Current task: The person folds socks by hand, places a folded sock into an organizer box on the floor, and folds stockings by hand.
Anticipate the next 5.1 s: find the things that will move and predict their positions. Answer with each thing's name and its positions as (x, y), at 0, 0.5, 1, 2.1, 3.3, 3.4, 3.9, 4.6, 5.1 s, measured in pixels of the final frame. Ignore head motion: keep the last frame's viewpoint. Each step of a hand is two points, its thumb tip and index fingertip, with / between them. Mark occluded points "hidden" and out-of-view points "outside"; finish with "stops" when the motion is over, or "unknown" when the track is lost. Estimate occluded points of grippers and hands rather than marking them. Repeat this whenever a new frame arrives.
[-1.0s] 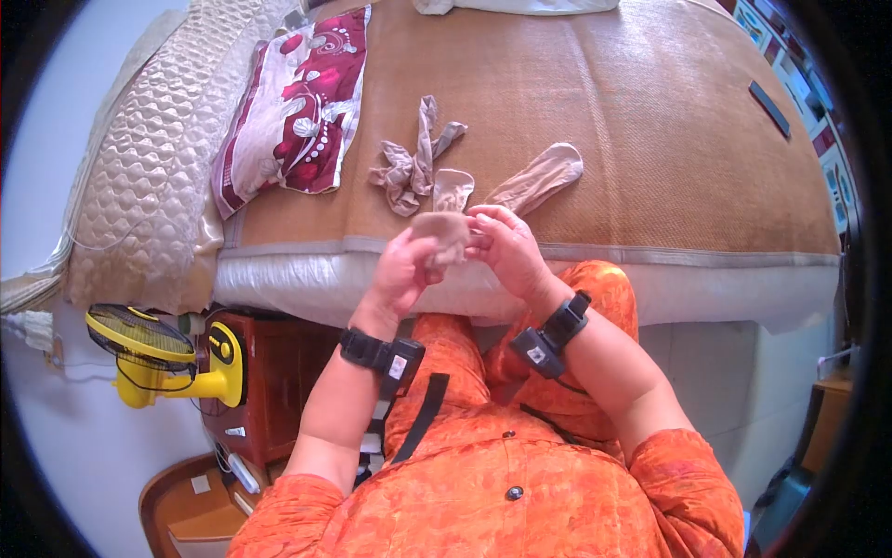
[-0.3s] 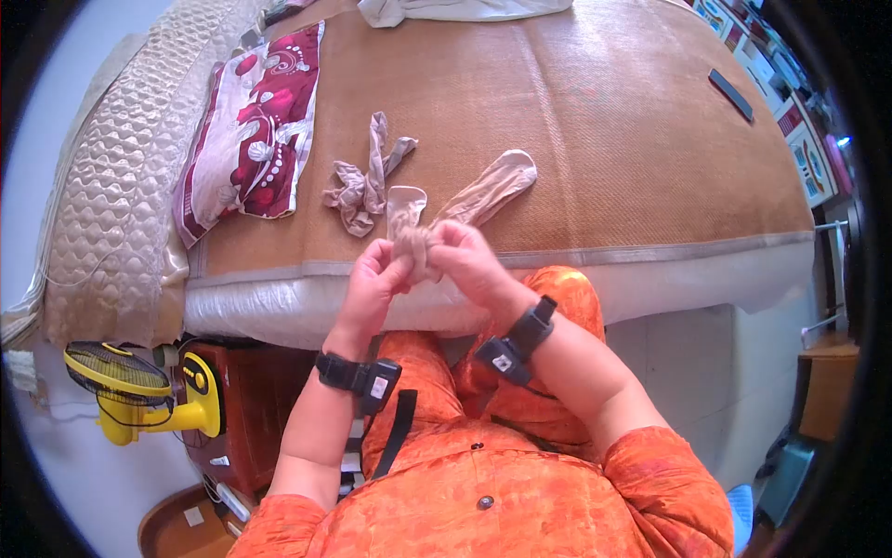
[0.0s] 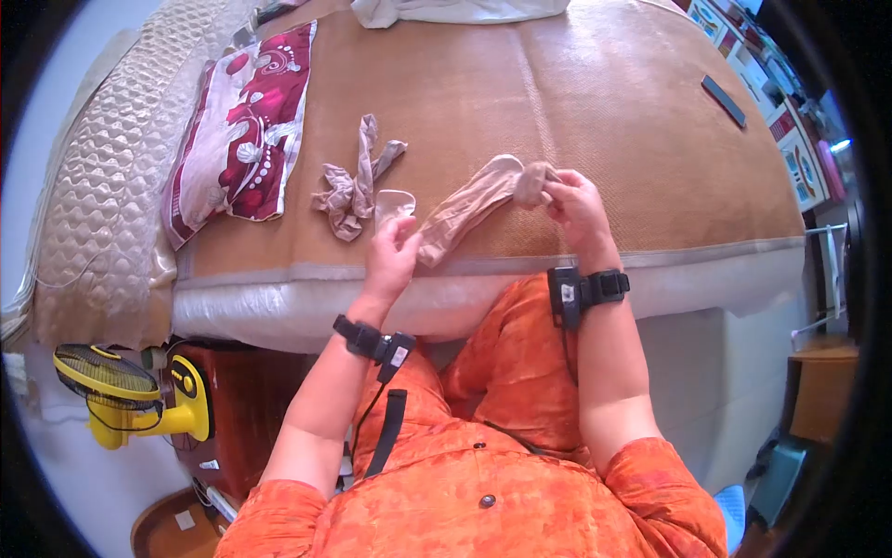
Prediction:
beige nylon stocking: (534, 183) (555, 196) stops
beige nylon stocking: (466, 208) (449, 216) (427, 274) (416, 311) (406, 315) (413, 315) (394, 292) stops
left hand: (417, 233)/(414, 223) (418, 243)/(414, 235) (419, 319)/(413, 297) (400, 279)/(400, 258) (376, 292)/(380, 283) (385, 298)/(390, 290) (378, 289)/(376, 281) (377, 279)/(384, 281) (395, 285)/(395, 281)
right hand: (548, 184)/(549, 176) (509, 179)/(509, 165) (454, 217)/(440, 214) (405, 286)/(383, 274) (400, 286)/(390, 292) (402, 284)/(392, 290) (404, 287)/(389, 284) (400, 280)/(403, 277) (404, 281)/(403, 287)

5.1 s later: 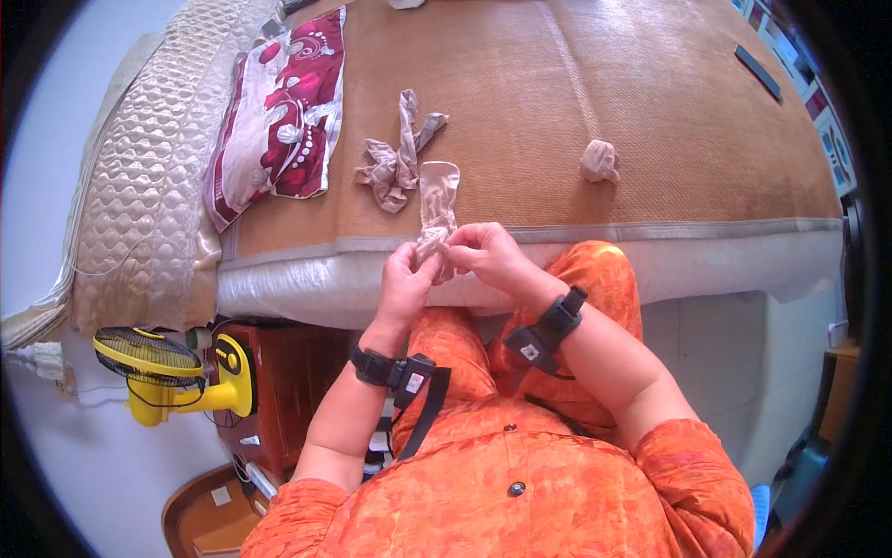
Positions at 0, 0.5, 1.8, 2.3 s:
beige nylon stocking: (433, 250) (436, 244) (441, 225) (444, 241)
left hand: (440, 253)/(440, 250) (428, 246)/(437, 234) (424, 232)/(433, 207) (442, 243)/(454, 223)
right hand: (449, 248)/(448, 254) (453, 248)/(454, 245) (463, 225)/(466, 223) (461, 244)/(464, 232)

